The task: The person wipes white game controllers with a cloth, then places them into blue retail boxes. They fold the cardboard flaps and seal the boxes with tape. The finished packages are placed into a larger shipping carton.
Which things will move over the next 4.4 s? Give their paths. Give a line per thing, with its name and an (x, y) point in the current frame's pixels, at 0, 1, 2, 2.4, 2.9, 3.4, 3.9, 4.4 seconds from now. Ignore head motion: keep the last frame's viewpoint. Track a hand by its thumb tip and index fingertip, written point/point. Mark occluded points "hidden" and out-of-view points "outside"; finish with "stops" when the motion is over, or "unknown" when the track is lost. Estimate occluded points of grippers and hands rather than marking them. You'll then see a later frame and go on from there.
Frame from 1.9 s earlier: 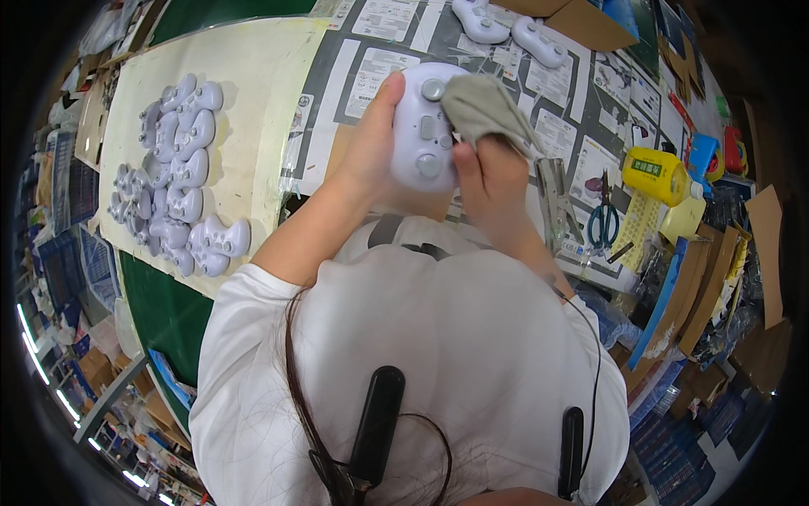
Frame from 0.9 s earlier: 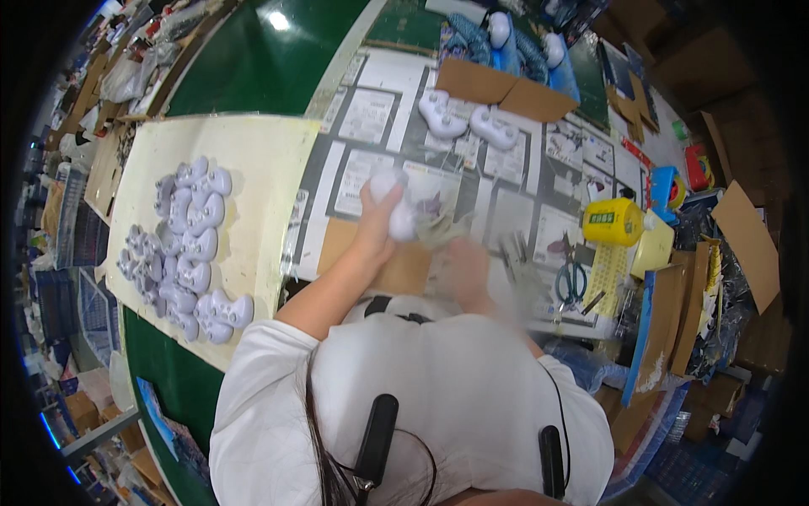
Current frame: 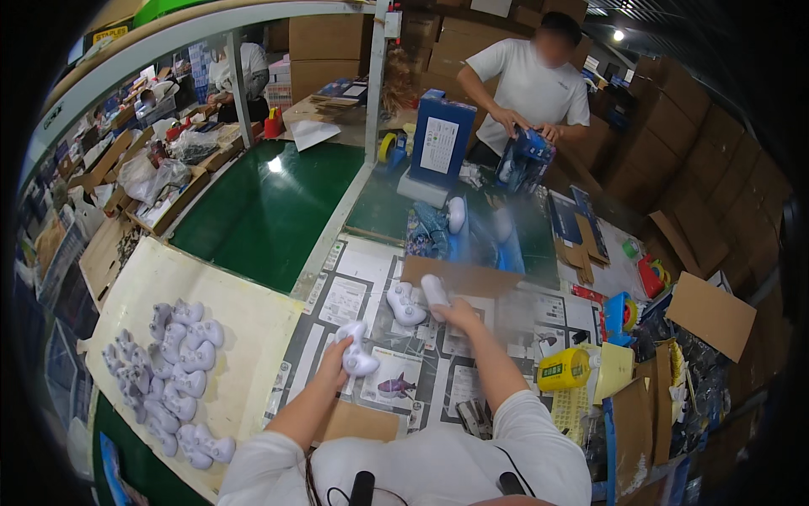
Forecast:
white game controller: (356, 350) (393, 365) stops
white game controller: (436, 295) (459, 334) (457, 344) stops
grey wiping cloth: hidden hidden (354, 424) (299, 387) (248, 344) stops
blue cardboard box insert with toy shark: (116, 474) (116, 474) (133, 451) (118, 444) (97, 417) (143, 323) (386, 372) (303, 353)
left hand: (350, 339)/(353, 333) outside (164, 495)/(152, 488) (139, 491)/(139, 493) unknown
right hand: (431, 310)/(444, 305) (454, 347)/(477, 334) (344, 412)/(352, 398) (282, 382)/(287, 377) (243, 362)/(237, 357) (285, 332)/(259, 333) (444, 389)/(452, 373) (483, 438)/(501, 429)

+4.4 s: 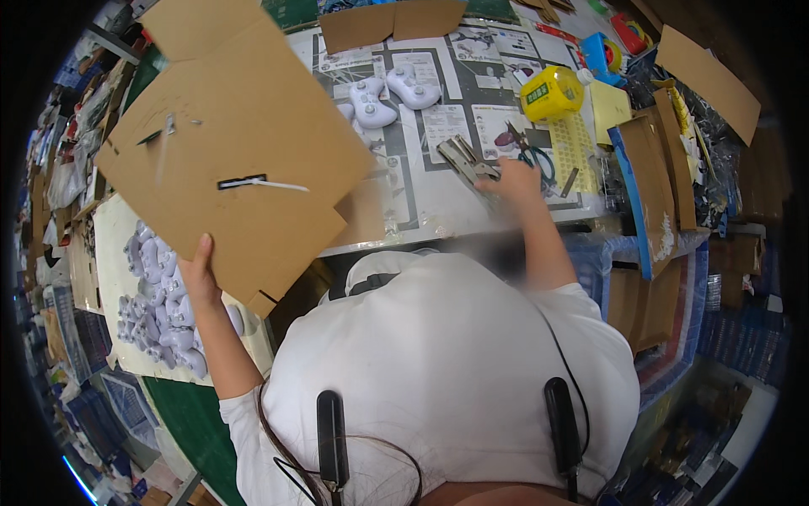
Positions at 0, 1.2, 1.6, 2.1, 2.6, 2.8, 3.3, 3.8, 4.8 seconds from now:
blue cardboard box insert with toy shark: (227, 158) (185, 162) (195, 159) (164, 165) (193, 151) (197, 195) (283, 149) (310, 115) (317, 149)
teal-handled scissors: (531, 154) (229, 95) (219, 83) (308, 142) (402, 136) (499, 146) (503, 153) (507, 162) (507, 162)
left hand: (206, 236)/(196, 216) (219, 195)/(226, 182) (226, 195)/(232, 180) (178, 192)/(189, 181) (205, 190)/(209, 180) (180, 225)/(184, 217) (260, 232)/(263, 221) (291, 214)/(291, 228) (228, 214)/(208, 182)
right hand: (481, 184)/(498, 173) (265, 111)/(269, 65) (247, 86)/(269, 76) (331, 150)/(333, 119) (390, 113)/(411, 113) (501, 152)/(516, 149) (384, 98)/(377, 76) (388, 112)/(394, 92) (401, 147)/(404, 126)

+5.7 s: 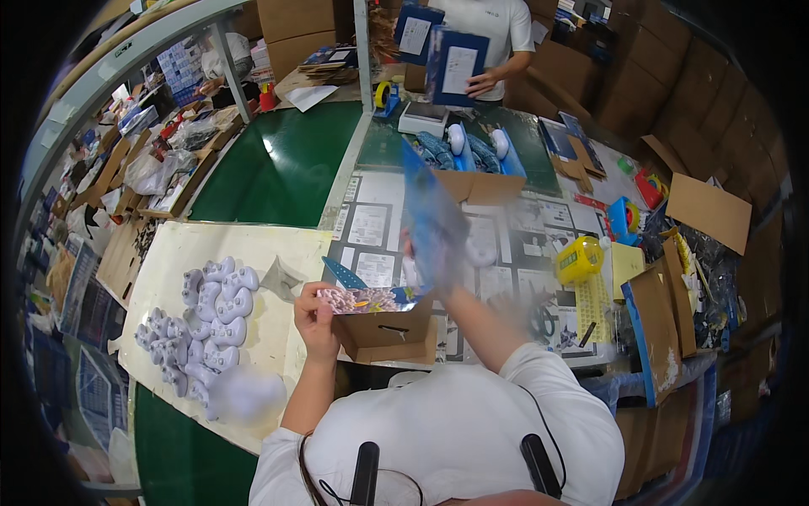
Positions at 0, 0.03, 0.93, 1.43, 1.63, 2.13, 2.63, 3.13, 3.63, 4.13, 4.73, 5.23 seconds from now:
blue cardboard box insert with toy shark: (398, 297) (395, 296) (397, 272) (395, 274) (406, 270) (400, 275) (397, 274) (394, 278) (394, 279) (404, 281) (373, 269) (413, 312)
metal plier stapler: (510, 321) (510, 321) (510, 321) (510, 321) (510, 321) (510, 321) (506, 330) (447, 356) (450, 353) (497, 340) (516, 327) (516, 327)
left hand: (323, 303)/(324, 303) (325, 304)/(324, 304) (386, 327)/(366, 299) (377, 323)/(368, 299) (387, 327)/(377, 302) (389, 329)/(379, 307) (389, 317)/(380, 298) (397, 319)/(387, 300) (403, 324)/(389, 299) (401, 327)/(392, 307) (302, 286)/(289, 271) (371, 291)/(335, 242)
right hand: (417, 240)/(393, 245) (421, 234)/(400, 231) (403, 308)/(400, 296) (445, 309)/(452, 297) (518, 323)/(534, 318) (507, 338)/(529, 319) (507, 355)/(499, 341) (450, 398)/(441, 373) (449, 389)/(445, 375) (494, 365)/(489, 357) (478, 338)/(489, 316) (448, 280)/(441, 269)

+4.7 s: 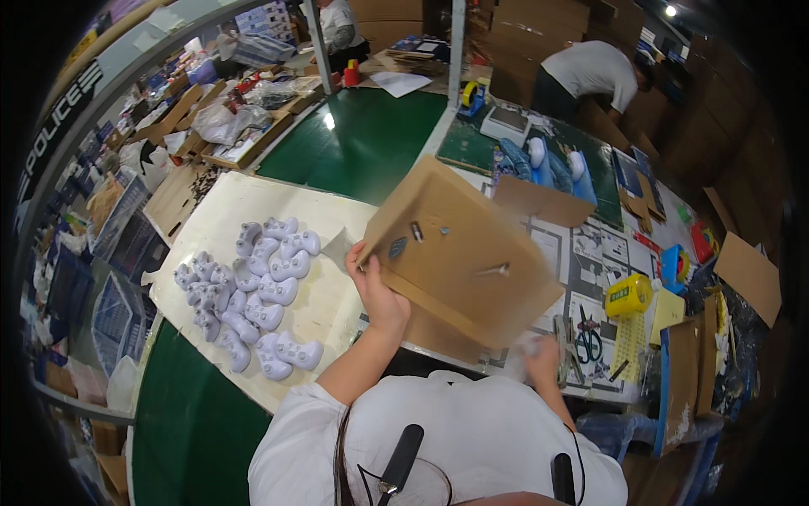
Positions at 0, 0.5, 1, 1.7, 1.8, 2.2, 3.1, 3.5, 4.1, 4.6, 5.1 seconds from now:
blue cardboard box insert with toy shark: (455, 259) (478, 308) (451, 301) (460, 291) (455, 291) (456, 288) (450, 289) (448, 292) (442, 297) (444, 294) (428, 293)
metal plier stapler: (568, 348) (568, 348) (564, 336) (568, 342) (563, 336) (534, 359) (532, 347) (543, 355) (538, 362) (560, 353) (571, 330)
left hand: (382, 259)/(370, 242) (461, 278)/(440, 223) (506, 298)/(516, 277) (502, 287)/(512, 271) (500, 291)/(510, 273) (502, 294)/(510, 274) (498, 295)/(509, 275) (496, 304)/(510, 281) (495, 304)/(506, 285) (495, 306)/(509, 287) (460, 273)/(465, 268)
right hand: (524, 350)/(539, 331) (518, 286)/(514, 274) (546, 346)/(573, 329) (554, 388)/(539, 350) (533, 381)/(530, 351) (519, 393)/(516, 381) (522, 379)/(511, 372) (535, 382)/(523, 385) (525, 377)/(524, 380) (549, 367)/(562, 363) (546, 329)/(569, 310)

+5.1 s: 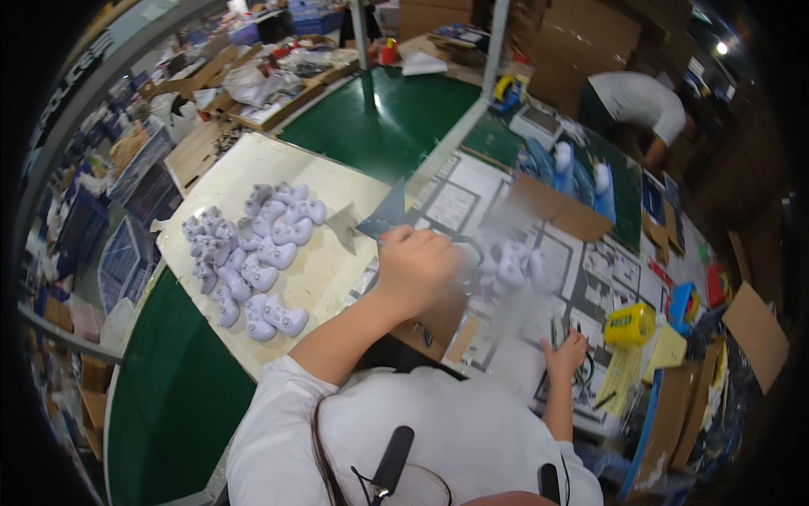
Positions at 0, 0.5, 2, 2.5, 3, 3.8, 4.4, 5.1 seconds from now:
white game controller: (512, 262) (512, 262) (561, 275) (539, 298) (479, 269) stops
blue cardboard box insert with toy shark: (417, 278) (425, 293) (435, 298) (442, 304) stops
left hand: (447, 262)/(452, 257) (389, 215)/(395, 201) (417, 365)/(423, 363) (508, 314)/(530, 273) (472, 256)/(460, 232) (533, 264)/(536, 258) (578, 315)/(573, 326) (515, 292)/(514, 288)
right hand: (539, 340)/(567, 325) (461, 298)/(458, 295) (568, 277)/(546, 272) (516, 288)/(504, 284) (653, 376)/(655, 376) (657, 465)/(661, 466) (578, 324)/(588, 312) (512, 304)/(513, 286)

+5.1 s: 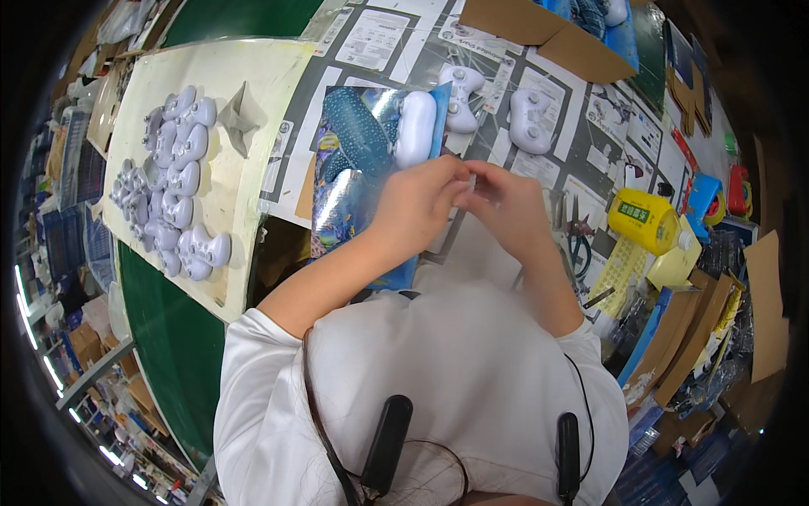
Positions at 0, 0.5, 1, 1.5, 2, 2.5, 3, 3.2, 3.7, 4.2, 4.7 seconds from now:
blue cardboard box insert with toy shark: (369, 183) (385, 198) (375, 196) (370, 193) (367, 196) (371, 195) (371, 192) (372, 196) (370, 196) (369, 194) (377, 179)
left hand: (462, 183)/(459, 177) (431, 112)/(410, 90) (415, 105)/(402, 87) (426, 120)/(403, 86) (419, 123)/(400, 86) (421, 123)/(401, 86) (419, 121)/(403, 84) (418, 122)/(402, 85) (420, 122)/(402, 83) (420, 122)/(402, 83) (426, 114)/(404, 88)
right hand: (461, 198)/(463, 167) (459, 113)/(458, 112) (441, 101)/(439, 101) (432, 99)/(433, 103) (434, 91)/(427, 109) (439, 84)/(427, 105) (432, 90)/(435, 103) (433, 91)/(433, 102) (428, 101)/(424, 116) (429, 93)/(424, 107) (431, 101)/(422, 98)

